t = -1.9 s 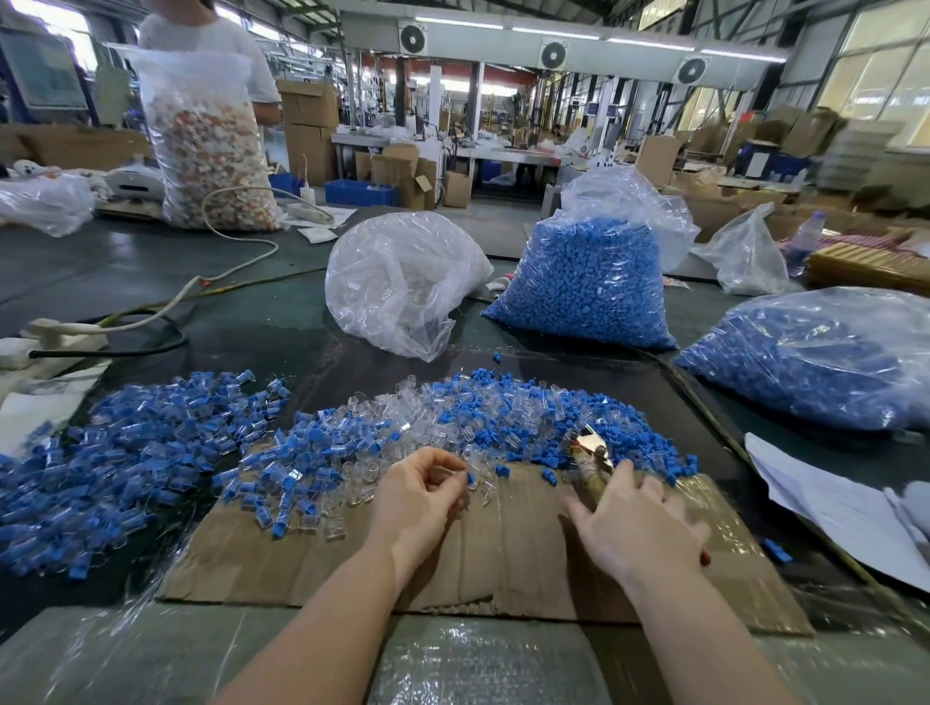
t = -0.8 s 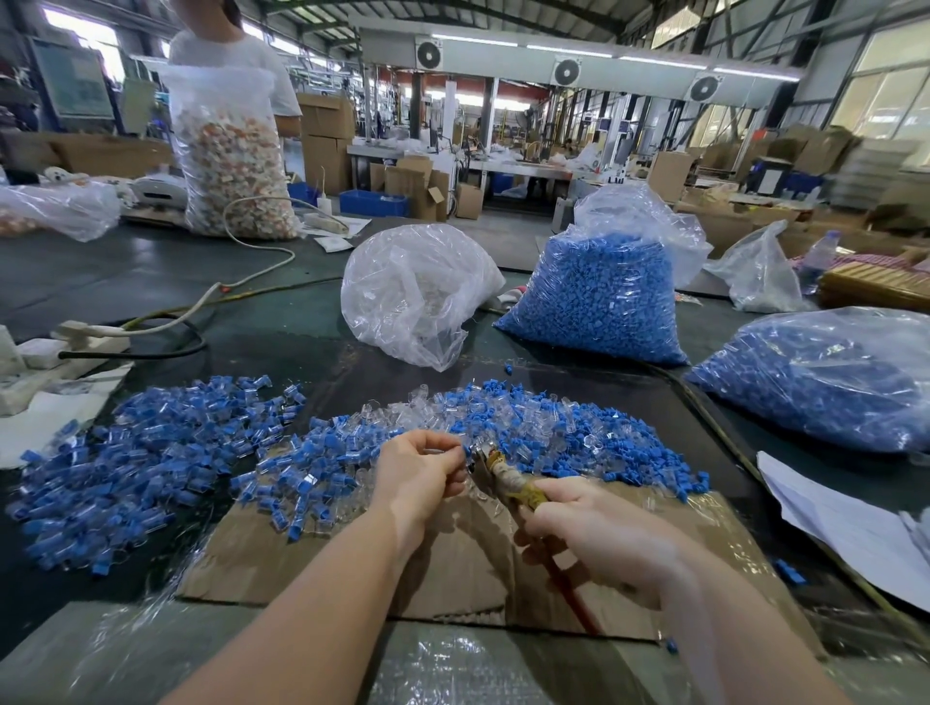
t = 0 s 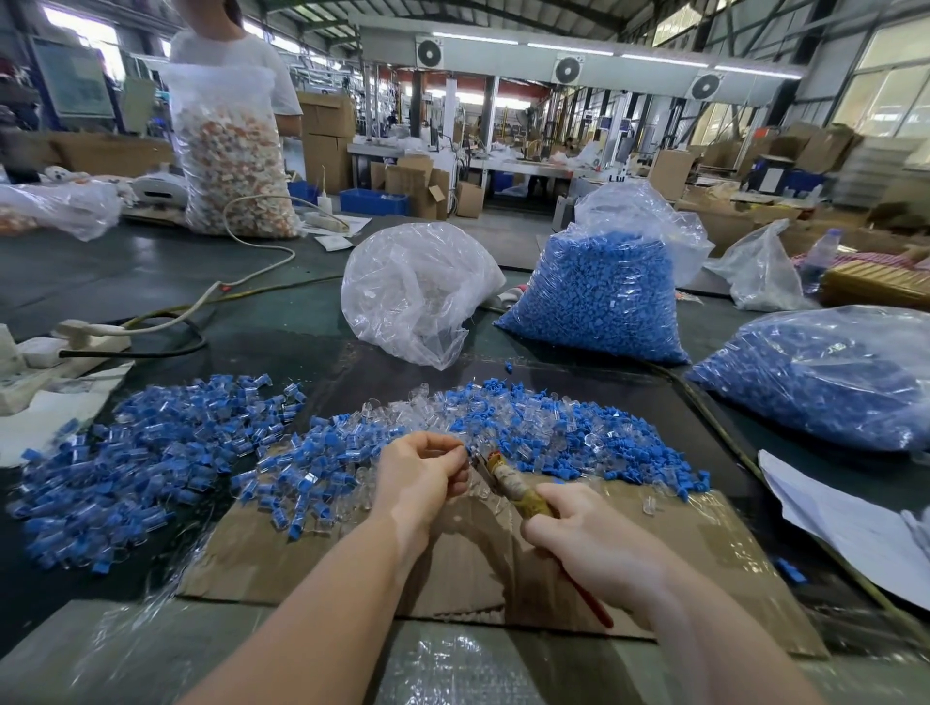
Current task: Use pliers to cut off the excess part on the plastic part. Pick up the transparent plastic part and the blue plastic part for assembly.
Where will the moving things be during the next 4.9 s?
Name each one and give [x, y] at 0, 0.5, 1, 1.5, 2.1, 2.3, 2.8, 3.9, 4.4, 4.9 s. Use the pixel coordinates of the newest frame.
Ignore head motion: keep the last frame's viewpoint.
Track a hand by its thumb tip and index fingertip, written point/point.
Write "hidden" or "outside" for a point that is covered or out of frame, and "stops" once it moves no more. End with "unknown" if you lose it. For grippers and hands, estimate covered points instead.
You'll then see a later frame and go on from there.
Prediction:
pliers with red and yellow handles: [532, 503] [548, 488] [602, 492] [595, 457] [620, 497] stops
blue and clear plastic assembly: [471, 458] [430, 447] hidden hidden hidden hidden hidden hidden hidden hidden
small blue plastic part: hidden hidden hidden hidden [511, 479] [512, 477] [494, 486] [487, 489] stops
left hand: [460, 454]/[464, 449] [418, 443]/[425, 439] [369, 447]/[370, 424] [510, 490]/[504, 488] [496, 491]/[496, 493] [494, 491]/[495, 495] [480, 482]/[485, 475] [477, 483]/[492, 475] [478, 481]/[493, 478] [480, 485]/[488, 482]
right hand: [524, 520]/[536, 531] [538, 509]/[543, 517] [597, 500]/[620, 455] [570, 475]/[593, 456] [516, 465]/[523, 473] [521, 466]/[521, 475] [495, 494]/[503, 508] [480, 495]/[492, 499] [483, 496]/[475, 476] [521, 488]/[526, 454]

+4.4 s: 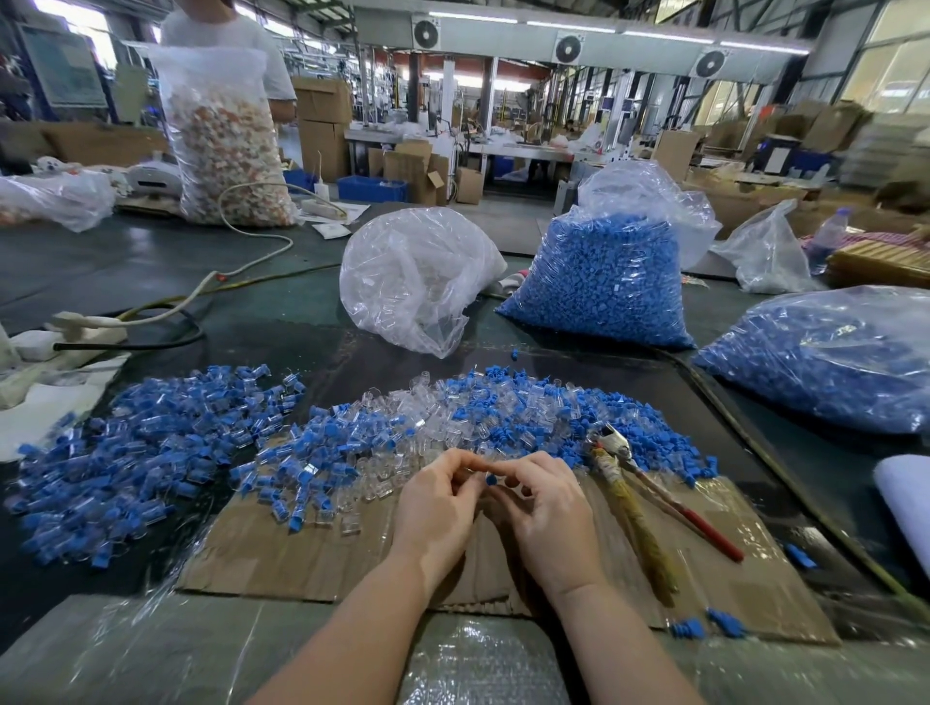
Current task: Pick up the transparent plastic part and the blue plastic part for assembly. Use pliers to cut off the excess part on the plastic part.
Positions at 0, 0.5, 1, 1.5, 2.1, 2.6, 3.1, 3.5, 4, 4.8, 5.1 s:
pliers with red and yellow handles: [625, 487] [625, 487] [623, 491] [536, 498] [539, 499] [548, 503] [615, 495] [620, 491] [630, 497] stops
small blue plastic part: [491, 478] [490, 481] [489, 477] [480, 450] [479, 454] [487, 451] hidden hidden hidden hidden hidden
small transparent plastic part: [484, 475] [486, 475] [485, 473] [474, 448] [475, 451] [482, 448] hidden hidden hidden hidden hidden
left hand: [481, 471]/[496, 467] [484, 474]/[492, 471] [481, 473]/[487, 468] [475, 451]/[479, 446] [473, 450]/[476, 447] [478, 449]/[483, 445] [388, 415]/[397, 407] [409, 437]/[414, 418] [497, 474]/[508, 447] [485, 476]/[494, 466] [489, 476]/[496, 471]
right hand: [486, 485]/[478, 465] [525, 477]/[530, 442] [617, 491]/[650, 485] [524, 506]/[539, 529] [543, 542]/[534, 533] [547, 528]/[534, 539] [592, 499]/[624, 450] [594, 494]/[634, 453] [555, 474]/[538, 470] [519, 486]/[506, 466] [528, 488]/[511, 457]

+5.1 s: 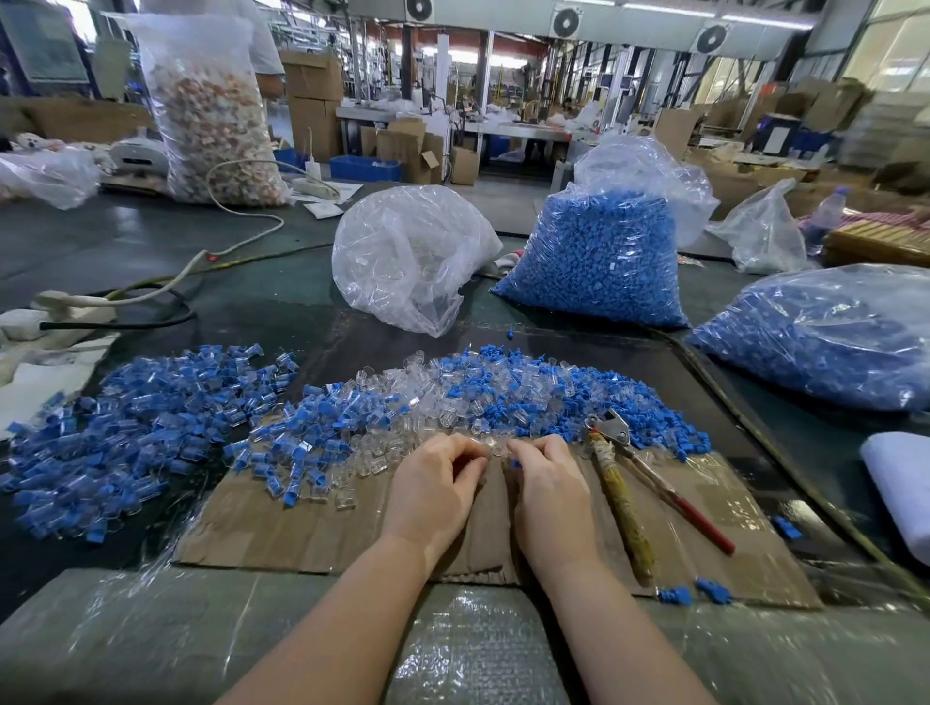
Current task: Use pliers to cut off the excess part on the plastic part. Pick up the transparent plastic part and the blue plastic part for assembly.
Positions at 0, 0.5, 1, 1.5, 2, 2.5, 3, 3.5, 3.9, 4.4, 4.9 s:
pliers with red and yellow handles: [620, 470] [620, 470] [620, 470] [620, 470] [620, 470] [620, 470] [620, 470] [610, 463] [535, 452] [523, 460] [524, 463]
small blue plastic part: [514, 464] hidden hidden hidden [490, 460] [488, 461] [488, 462] [485, 453] [478, 436] [468, 433] [468, 437]
small transparent plastic part: [490, 452] [488, 451] [488, 457] [489, 457] [482, 457] [483, 455] [484, 456] [480, 449] [472, 433] [464, 430] [463, 434]
left hand: [483, 451]/[490, 447] [478, 452]/[489, 450] [485, 458]/[491, 449] [486, 458]/[491, 461] [479, 455]/[488, 452] [477, 453]/[489, 451] [483, 459]/[486, 454] [477, 453]/[480, 446] [471, 437]/[471, 433] [460, 436]/[463, 434] [459, 436]/[465, 433]
right hand: [522, 463]/[505, 433] [510, 465]/[493, 440] [504, 465]/[496, 456] [502, 458]/[500, 464] [495, 460]/[501, 471] [488, 466]/[491, 471] [504, 452]/[509, 450] [608, 470]/[643, 452] [526, 448]/[541, 483] [532, 498]/[506, 490] [532, 490]/[521, 496]

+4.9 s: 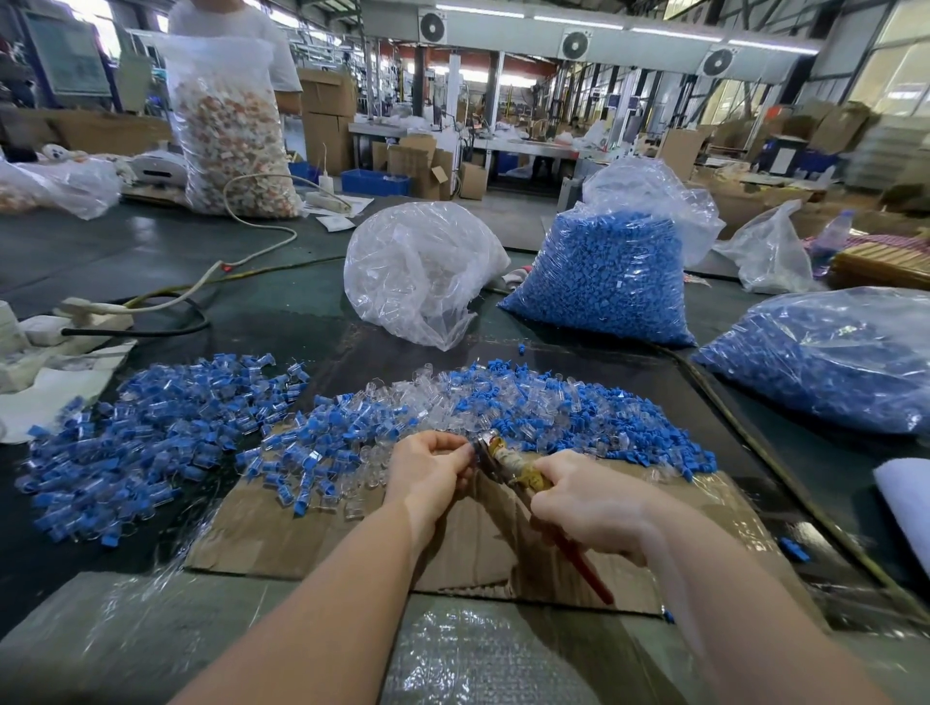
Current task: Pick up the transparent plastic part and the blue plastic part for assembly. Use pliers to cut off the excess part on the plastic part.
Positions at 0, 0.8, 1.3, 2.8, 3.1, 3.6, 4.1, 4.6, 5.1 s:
pliers with red and yellow handles: [532, 478] [614, 481] [600, 451] [617, 485] stops
left hand: [466, 450]/[472, 447] [362, 405]/[368, 397] [473, 447]/[478, 413] [493, 470]/[496, 424] [486, 475]/[485, 457] [517, 490]/[516, 453] [513, 491]/[502, 480] [490, 474]/[489, 465] [495, 480]/[487, 477]
right hand: [538, 505]/[528, 512] [596, 489]/[633, 440] [583, 468]/[603, 421] [540, 489]/[514, 432] [553, 499]/[535, 469] [523, 489]/[520, 486] [536, 478]/[530, 478] [537, 473]/[529, 477] [529, 488]/[524, 480]

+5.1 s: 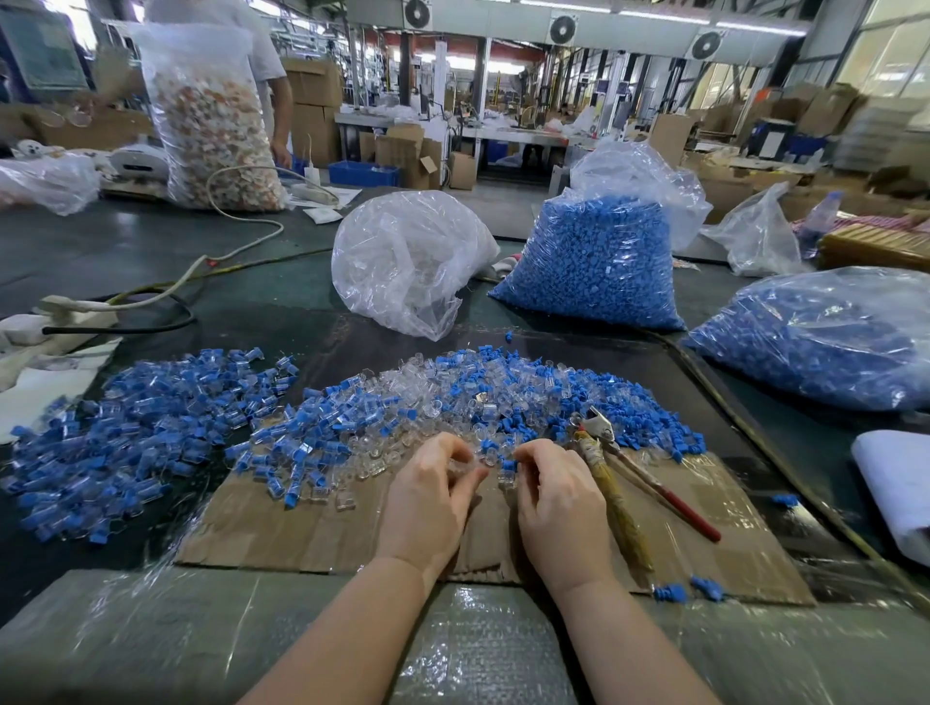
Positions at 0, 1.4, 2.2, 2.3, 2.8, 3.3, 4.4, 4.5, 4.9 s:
pliers with red and yellow handles: [607, 468] [607, 468] [607, 468] [607, 468] [607, 468] [607, 468] [568, 444] [547, 445] [533, 462]
small blue plastic part: hidden [500, 469] [492, 476] [491, 475] [491, 476] [493, 478] [478, 434] [476, 425] [465, 425]
small transparent plastic part: [474, 464] [481, 463] [483, 473] [484, 473] [484, 471] [488, 473] [473, 430] [471, 421] [461, 421]
left hand: [486, 466]/[478, 463] [477, 473]/[488, 450] [481, 478]/[490, 473] [481, 475]/[489, 471] [479, 472]/[493, 469] [482, 475]/[492, 470] [471, 433]/[471, 432] [468, 424]/[470, 421] [454, 423]/[458, 420]
right hand: [520, 473]/[515, 465] [507, 466]/[510, 477] [486, 480]/[505, 498] [483, 477]/[499, 492] [475, 495]/[482, 470] [476, 488]/[487, 474] [556, 446]/[567, 465] [534, 450]/[549, 487] [530, 497]/[520, 501]

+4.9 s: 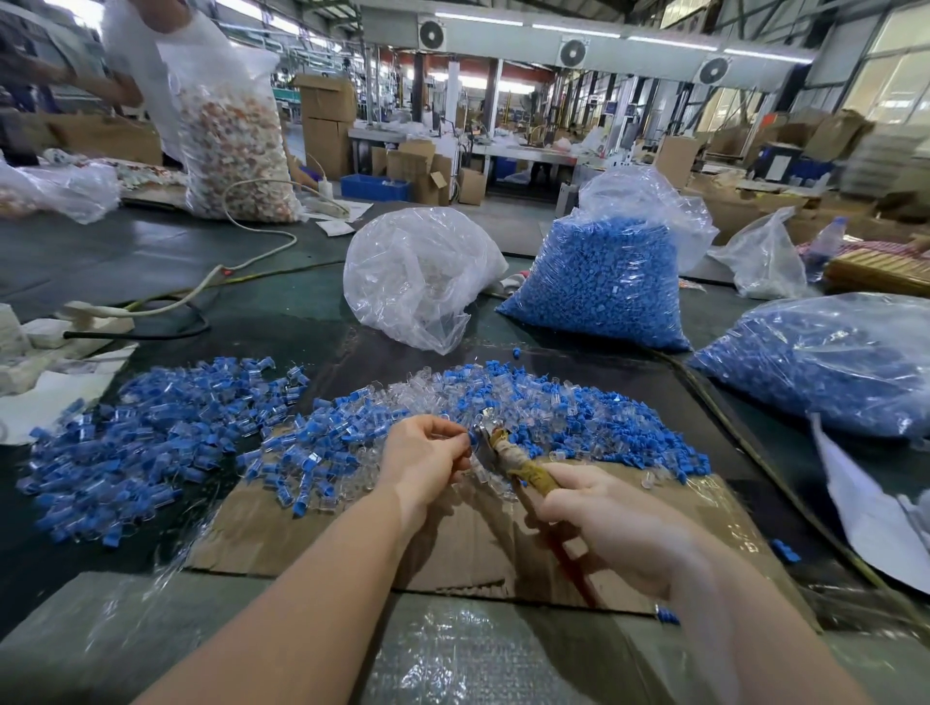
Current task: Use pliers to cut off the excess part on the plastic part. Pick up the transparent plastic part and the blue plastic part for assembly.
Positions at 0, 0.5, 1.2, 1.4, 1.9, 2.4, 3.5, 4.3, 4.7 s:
pliers with red and yellow handles: [539, 480] [542, 480] [543, 483] [537, 484] [567, 468] [595, 481] [609, 475] stops
left hand: [461, 438]/[465, 435] [467, 442]/[470, 438] [466, 438]/[469, 435] [460, 434]/[465, 431] [383, 405]/[390, 404] [376, 422]/[379, 406] [485, 472]/[487, 455] [497, 459]/[499, 435] [494, 441]/[496, 436]
right hand: [536, 515]/[526, 518] [541, 508]/[522, 511] [543, 524]/[517, 520] [519, 521]/[501, 482] [562, 497]/[535, 439] [581, 483]/[600, 445] [541, 473]/[526, 455] [542, 468]/[538, 472] [539, 468]/[536, 473]

